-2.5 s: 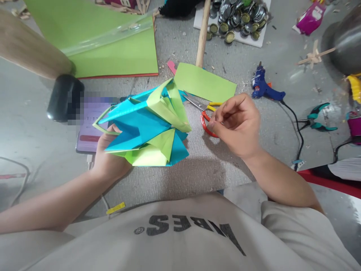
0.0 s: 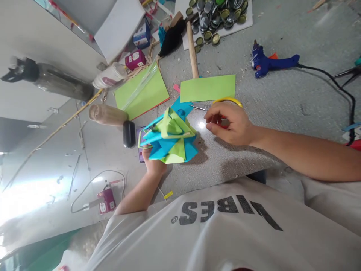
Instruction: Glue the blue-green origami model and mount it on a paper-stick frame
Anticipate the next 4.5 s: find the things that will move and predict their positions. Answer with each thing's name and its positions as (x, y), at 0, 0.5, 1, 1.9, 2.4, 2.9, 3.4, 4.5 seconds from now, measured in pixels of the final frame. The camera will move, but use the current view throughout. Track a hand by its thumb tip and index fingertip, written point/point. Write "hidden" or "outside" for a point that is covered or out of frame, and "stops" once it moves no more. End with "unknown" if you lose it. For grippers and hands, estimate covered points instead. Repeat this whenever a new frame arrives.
blue-green origami model: (169, 138) (176, 133) (172, 135) (179, 137) stops
left hand: (162, 139)/(161, 142) (166, 140)/(159, 142) (161, 143)/(153, 141) (221, 178)/(228, 179) (213, 170)/(216, 171) (210, 160)/(215, 169) (200, 158)/(211, 166) (198, 168)/(197, 163)
right hand: (203, 127)/(204, 124) (206, 114)/(210, 117) (207, 108)/(212, 112) (209, 166)/(215, 172) (208, 169)/(209, 162) (207, 170)/(207, 161) (237, 166)/(217, 138) (234, 157)/(228, 149)

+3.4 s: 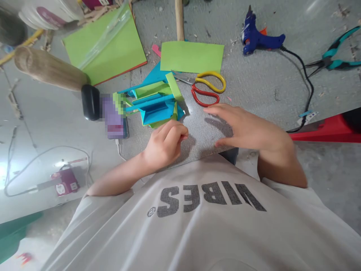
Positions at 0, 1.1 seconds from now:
left hand: (176, 132)/(187, 140) (176, 146)/(175, 141)
right hand: (212, 144)/(197, 114) (211, 136)/(206, 128)

